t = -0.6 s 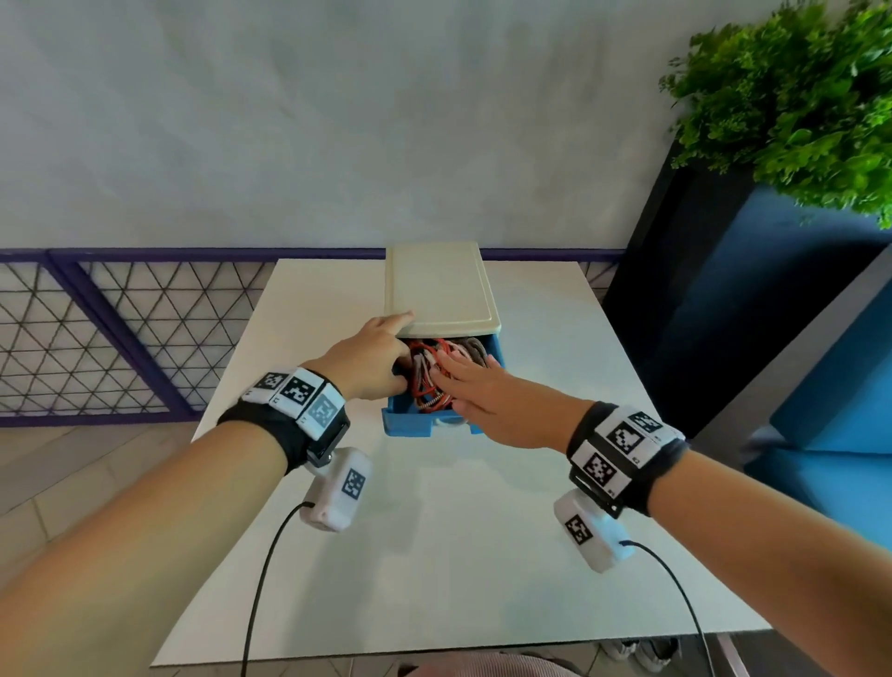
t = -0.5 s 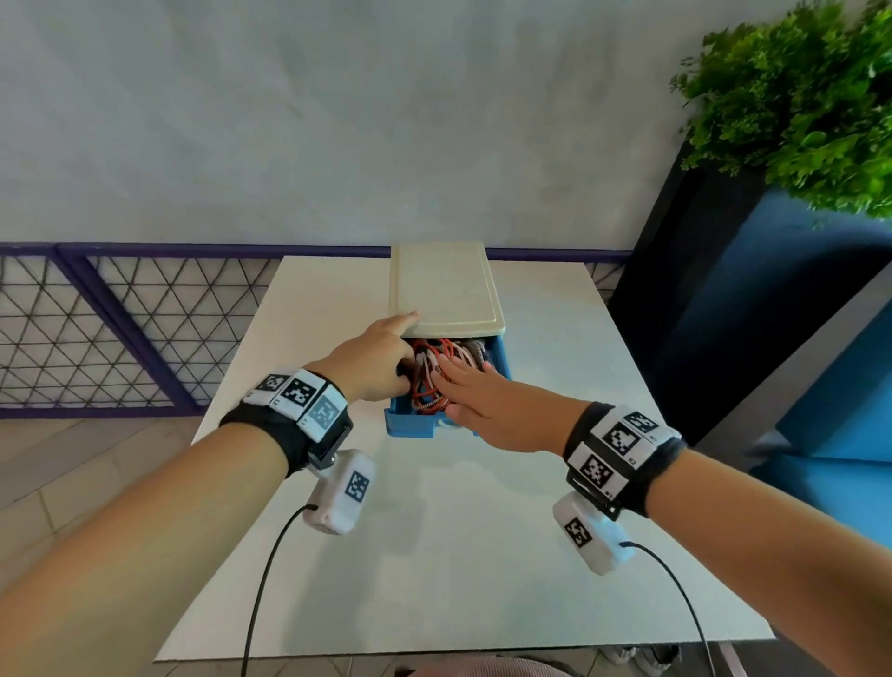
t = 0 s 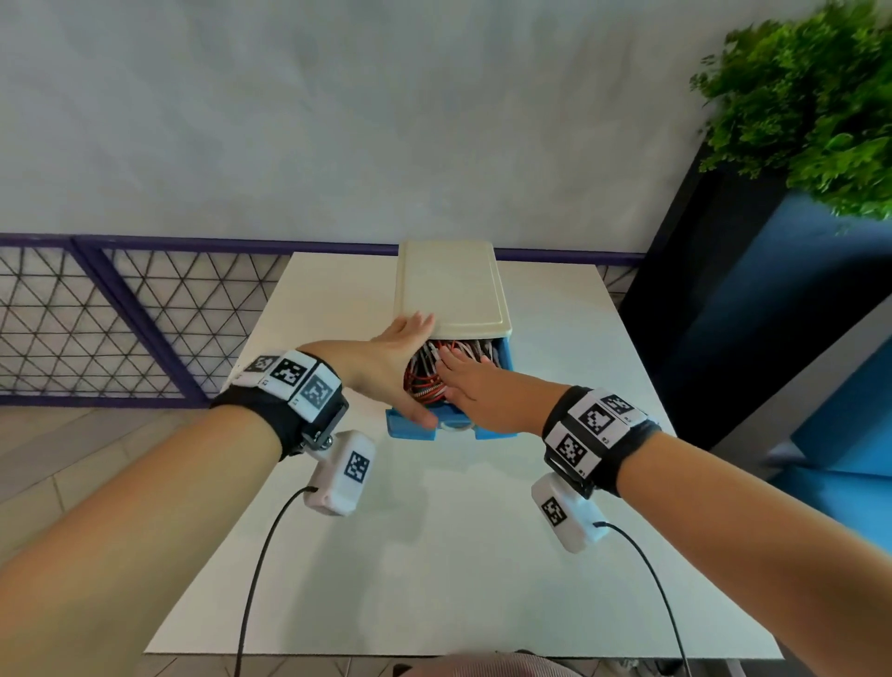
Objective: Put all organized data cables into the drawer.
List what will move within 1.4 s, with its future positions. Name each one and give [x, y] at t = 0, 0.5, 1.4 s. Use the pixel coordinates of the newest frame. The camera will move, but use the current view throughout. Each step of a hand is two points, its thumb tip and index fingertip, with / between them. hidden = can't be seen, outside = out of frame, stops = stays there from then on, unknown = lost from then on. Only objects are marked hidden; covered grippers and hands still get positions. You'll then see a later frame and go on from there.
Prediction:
blue plastic drawer: [450, 399] [436, 384] [442, 352]
left hand: [434, 430]/[434, 319] [436, 407]/[432, 332] [429, 349]/[430, 324]
right hand: [450, 392]/[440, 368] [442, 378]/[442, 354] [456, 348]/[440, 332]

